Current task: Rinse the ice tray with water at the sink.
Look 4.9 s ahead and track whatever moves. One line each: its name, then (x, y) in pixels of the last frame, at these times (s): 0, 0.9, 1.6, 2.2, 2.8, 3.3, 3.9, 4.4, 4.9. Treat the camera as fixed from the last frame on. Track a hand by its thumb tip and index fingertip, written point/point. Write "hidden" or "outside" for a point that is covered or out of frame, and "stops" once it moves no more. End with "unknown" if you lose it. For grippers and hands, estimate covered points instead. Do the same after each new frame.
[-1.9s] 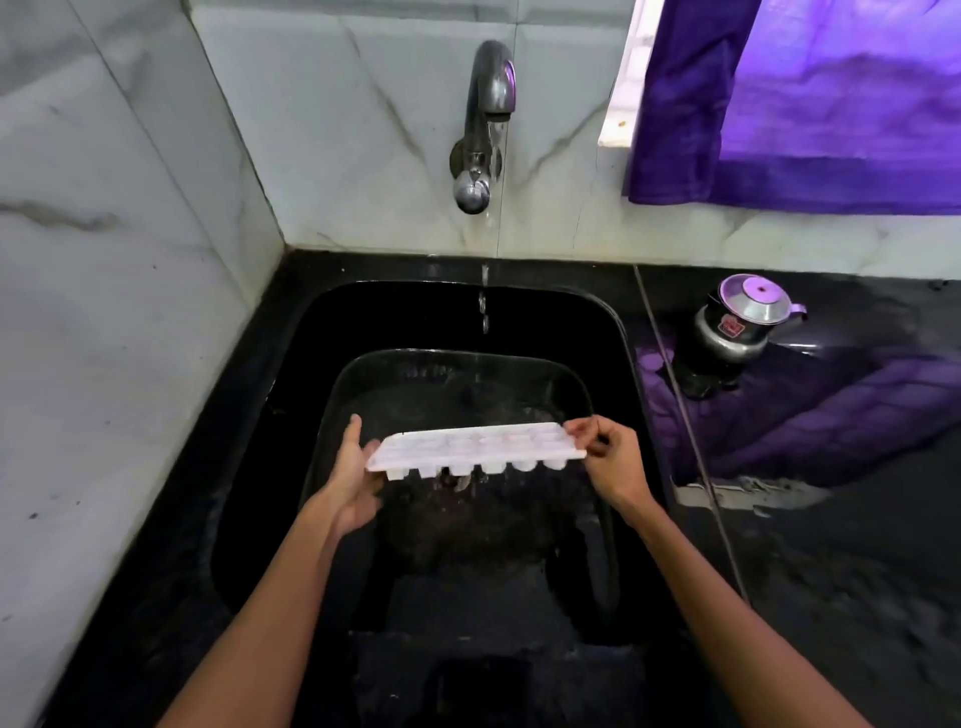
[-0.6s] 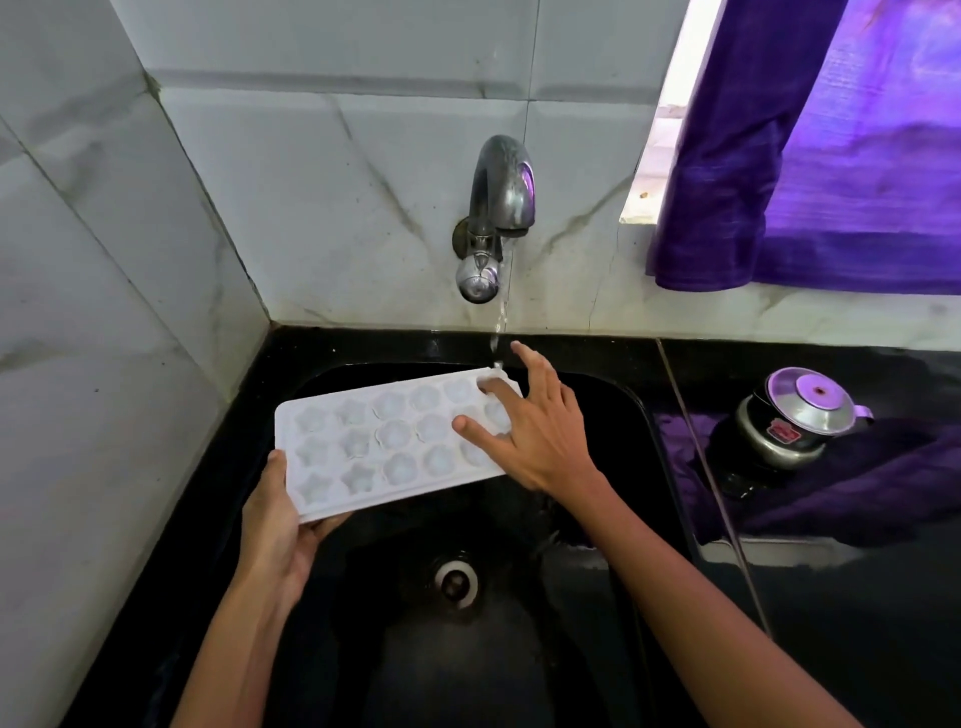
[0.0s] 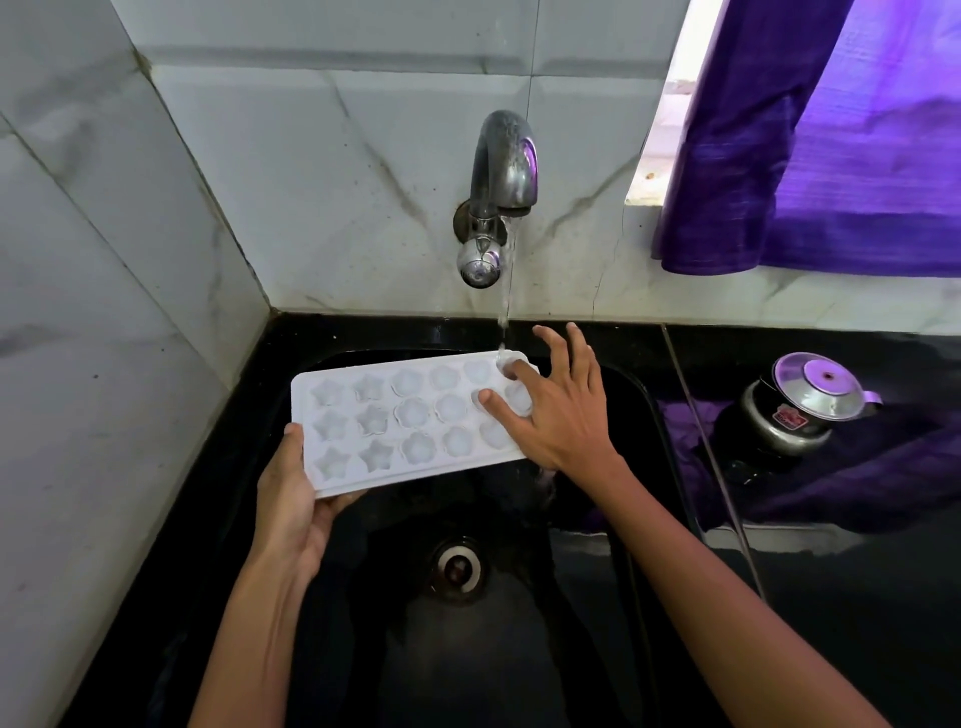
white ice cube tray: (416, 419) (396, 431) (406, 424) (406, 412) (408, 415) (410, 415) (400, 411) (411, 420) (418, 428)
left hand: (300, 418)/(337, 411) (279, 452)/(311, 436) (280, 449)/(311, 436) (283, 433)/(315, 418) (290, 444)/(322, 429) (289, 434)/(321, 425) (280, 436)/(310, 425) (292, 442)/(323, 430) (297, 445)/(328, 433)
right hand: (485, 387)/(504, 372) (466, 391)/(478, 368) (478, 433)/(496, 390) (473, 413)/(498, 381) (482, 408)/(498, 378) (493, 410)/(530, 392) (498, 426)/(499, 404) (504, 435)/(512, 413) (512, 457)/(523, 430)

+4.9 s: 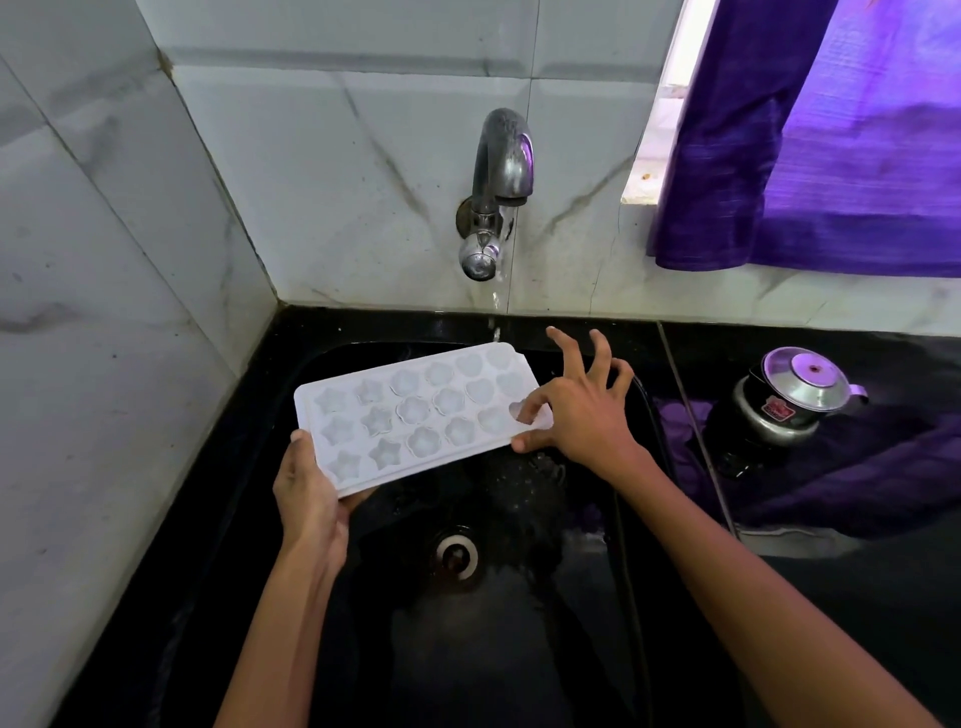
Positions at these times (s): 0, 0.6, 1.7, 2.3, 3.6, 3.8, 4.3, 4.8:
white ice cube tray: (419, 413) (447, 411) (448, 413) (446, 418) (427, 397) (429, 396) (427, 398) (427, 389)
left hand: (303, 426)/(333, 416) (331, 413)/(360, 411) (328, 415)/(357, 413) (328, 427)/(357, 421) (321, 404)/(348, 398) stops
right hand: (508, 442)/(520, 417) (530, 456)/(547, 424) (490, 380)/(492, 368) (490, 385)/(494, 371) (483, 398)/(476, 385) (483, 396)/(488, 388) (488, 396)/(480, 359) (484, 409)/(495, 404)

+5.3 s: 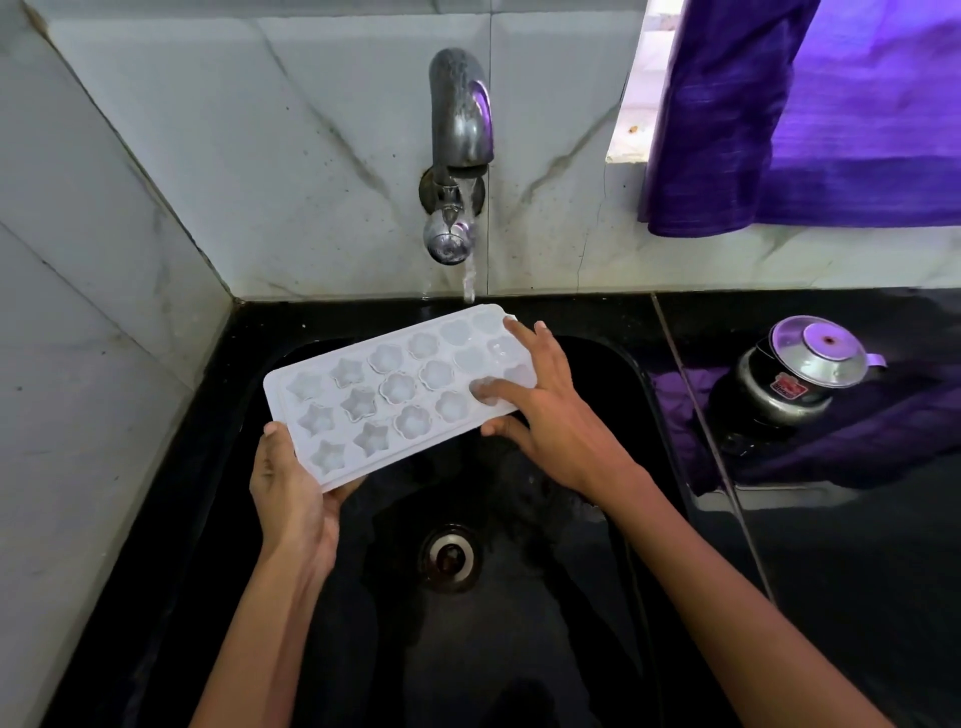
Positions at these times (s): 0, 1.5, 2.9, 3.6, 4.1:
white ice cube tray: (402, 390) (454, 398) (443, 410) (445, 382) (449, 381)
left hand: (277, 418)/(308, 401) (330, 404)/(359, 394) (322, 411)/(353, 399) (319, 391)/(349, 383) (320, 391)/(351, 381)
right hand: (484, 425)/(479, 395) (479, 379)/(485, 364) (462, 384)/(471, 372) (456, 396)/(463, 367) (465, 391)/(472, 379)

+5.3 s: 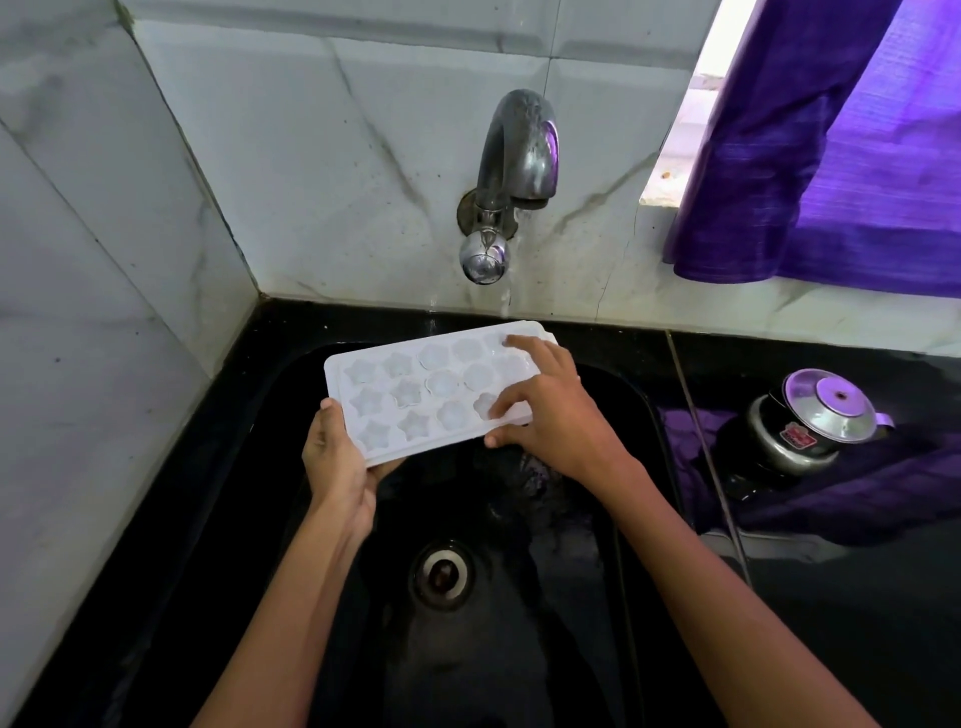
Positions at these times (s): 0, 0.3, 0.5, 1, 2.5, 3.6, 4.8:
white ice cube tray: (447, 389) (456, 393) (461, 392) (472, 399) (500, 420) (497, 392) (491, 375)
left hand: (330, 394)/(359, 388) (338, 396)/(370, 390) (343, 394)/(373, 392) (361, 395)/(389, 393) (384, 404)/(413, 401) (382, 381)/(411, 379) (378, 366)/(403, 365)
right hand: (483, 445)/(484, 416) (493, 453)/(494, 424) (496, 450)/(486, 419) (508, 460)/(509, 436) (480, 425)/(493, 393) (481, 414)/(476, 399) (466, 422)/(472, 394)

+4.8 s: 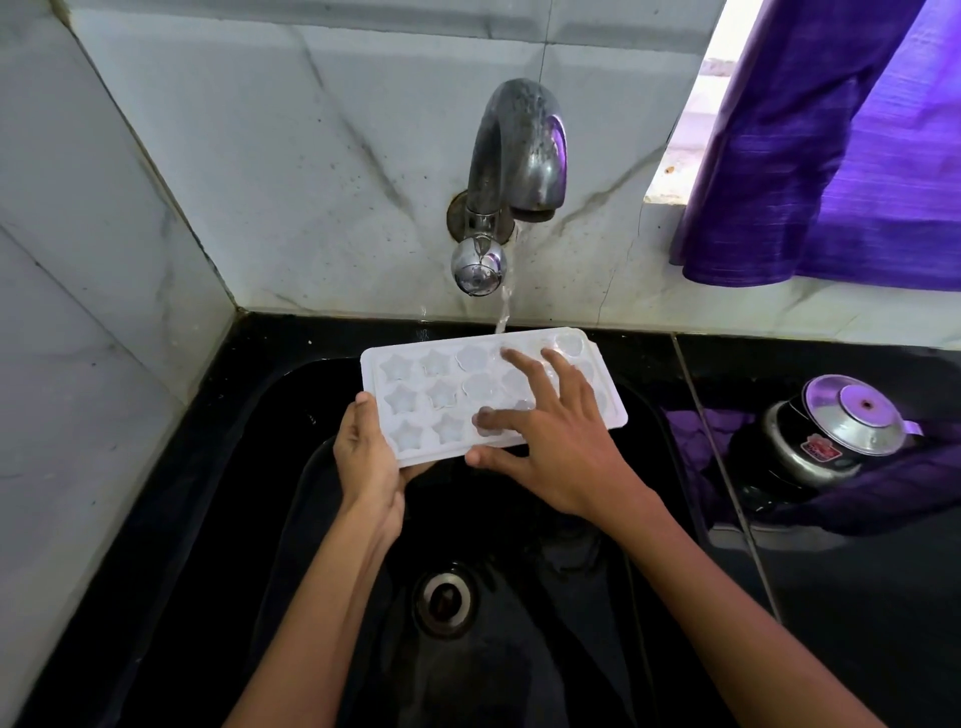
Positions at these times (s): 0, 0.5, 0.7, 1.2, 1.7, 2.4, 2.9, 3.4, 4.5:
white ice cube tray: (490, 393) (493, 396) (495, 393) (501, 402) (536, 416) (545, 440) (547, 439) (538, 430) (543, 423)
left hand: (366, 389)/(393, 386) (369, 388)/(397, 386) (369, 385)/(400, 382) (379, 389)/(408, 390) (411, 401)/(441, 399) (422, 418)/(449, 418) (420, 418)/(448, 418) (411, 411)/(443, 415) (418, 405)/(448, 408)
right hand: (464, 450)/(470, 415) (471, 459)/(485, 434) (474, 456)/(478, 427) (477, 463)/(493, 435) (466, 397)/(488, 385) (471, 429)/(479, 414) (469, 425)/(489, 409) (458, 442)/(476, 421) (476, 446)/(482, 428)

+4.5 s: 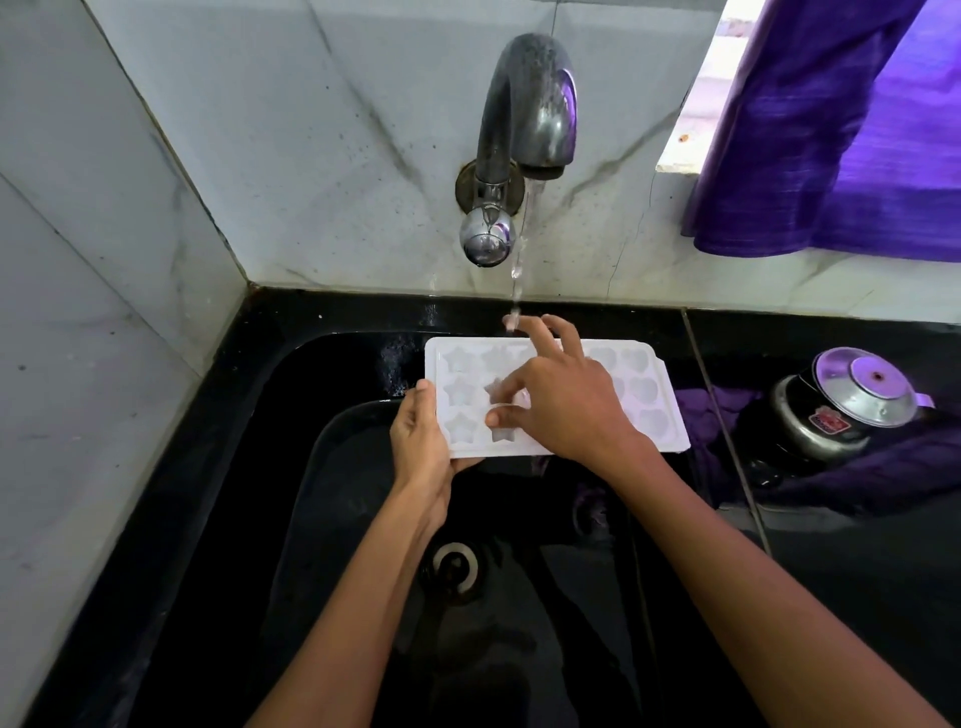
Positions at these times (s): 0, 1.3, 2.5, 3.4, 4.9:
white ice cube tray: (551, 395) (552, 372) (592, 422) (583, 404) (563, 387)
left hand: (428, 377)/(457, 380) (429, 356)/(459, 357) (462, 399)/(492, 399) (457, 386)/(488, 387) (442, 374)/(471, 374)
right hand: (484, 416)/(490, 400) (483, 439)/(495, 412) (476, 403)/(495, 384) (474, 420)/(488, 399) (464, 439)/(459, 424)

